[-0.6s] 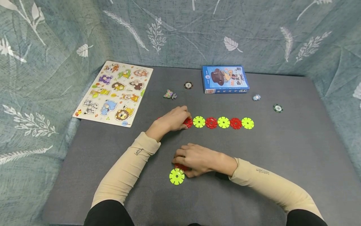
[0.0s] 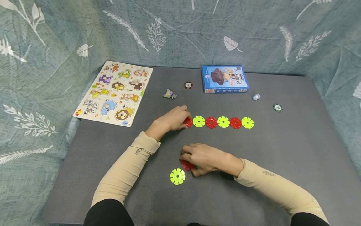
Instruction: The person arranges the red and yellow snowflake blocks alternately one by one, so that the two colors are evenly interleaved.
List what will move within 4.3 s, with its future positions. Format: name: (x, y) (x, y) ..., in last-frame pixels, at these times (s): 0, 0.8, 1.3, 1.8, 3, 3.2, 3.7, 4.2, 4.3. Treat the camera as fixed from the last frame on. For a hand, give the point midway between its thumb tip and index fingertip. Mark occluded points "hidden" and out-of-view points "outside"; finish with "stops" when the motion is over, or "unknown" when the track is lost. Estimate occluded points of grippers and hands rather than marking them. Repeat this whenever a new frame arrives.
red snowflake block: (188, 164) (225, 142) (259, 125) stops
right hand: (180, 163) (215, 140) (249, 124) (249, 123) (225, 129) (210, 138) (170, 178) (166, 181) (167, 181)

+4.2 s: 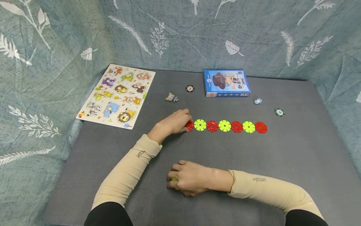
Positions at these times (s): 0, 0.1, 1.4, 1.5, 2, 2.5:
yellow snowflake block: (177, 181) (177, 182) (179, 188) (180, 187) (210, 161) hidden
right hand: (167, 184) (168, 184) (173, 185) (175, 184) (201, 159) unknown

